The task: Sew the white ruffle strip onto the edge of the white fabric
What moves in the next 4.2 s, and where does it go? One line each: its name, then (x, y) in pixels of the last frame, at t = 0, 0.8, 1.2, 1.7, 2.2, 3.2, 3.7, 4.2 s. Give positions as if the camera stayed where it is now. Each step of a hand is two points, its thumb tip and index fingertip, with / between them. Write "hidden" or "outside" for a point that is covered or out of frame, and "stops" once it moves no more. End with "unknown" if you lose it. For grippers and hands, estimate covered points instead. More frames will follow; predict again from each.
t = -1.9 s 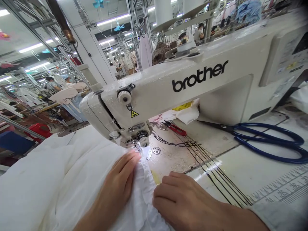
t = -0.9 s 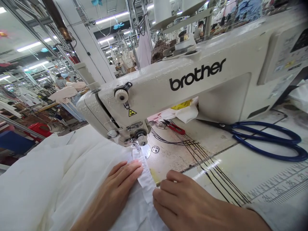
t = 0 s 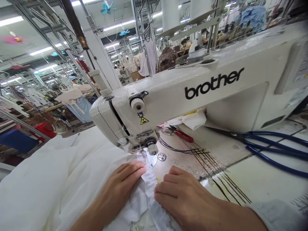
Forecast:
white fabric piece: (63, 180) (61, 183) (59, 184) (67, 178) (80, 172) (73, 173) (69, 177) (68, 177)
white ruffle strip: (152, 192) (150, 195) (148, 186) (151, 188) (150, 187) (148, 185) (152, 188) (151, 186)
left hand: (137, 178)/(148, 171) (141, 176)/(147, 172) (139, 167)/(146, 165) (139, 180)/(145, 180) (138, 177)/(148, 170) (139, 172)/(146, 168) (138, 175)/(150, 171) (138, 173)/(149, 170)
right hand: (163, 201)/(166, 210) (158, 190)/(155, 191) (154, 182)/(156, 185) (168, 206)/(157, 205) (160, 230)/(158, 223) unknown

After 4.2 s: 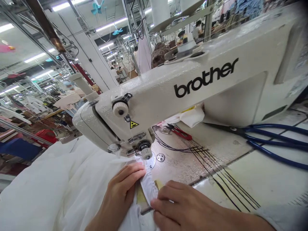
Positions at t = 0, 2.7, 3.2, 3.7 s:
white fabric piece: (63, 187) outside outside outside
white ruffle strip: (150, 189) hidden hidden outside
left hand: (136, 176)/(148, 173) outside outside (138, 224)/(148, 223)

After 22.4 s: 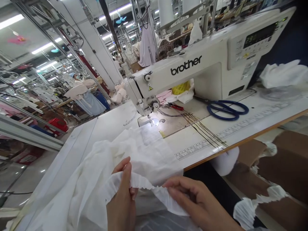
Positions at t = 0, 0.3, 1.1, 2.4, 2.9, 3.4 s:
white fabric piece: (103, 176) (103, 176) (103, 176) (126, 142) (122, 128) (122, 128)
white ruffle strip: (154, 189) (157, 185) (168, 182) (158, 137) (152, 133) (150, 129)
left hand: (133, 164)/(127, 161) (138, 168)/(133, 165) (146, 171)/(142, 164) (154, 124)/(151, 130) (150, 126)/(147, 134) (147, 122)/(143, 129)
right hand: (167, 188)/(162, 193) (172, 187)/(168, 193) (182, 180)/(182, 193) (164, 146)/(157, 140) unknown

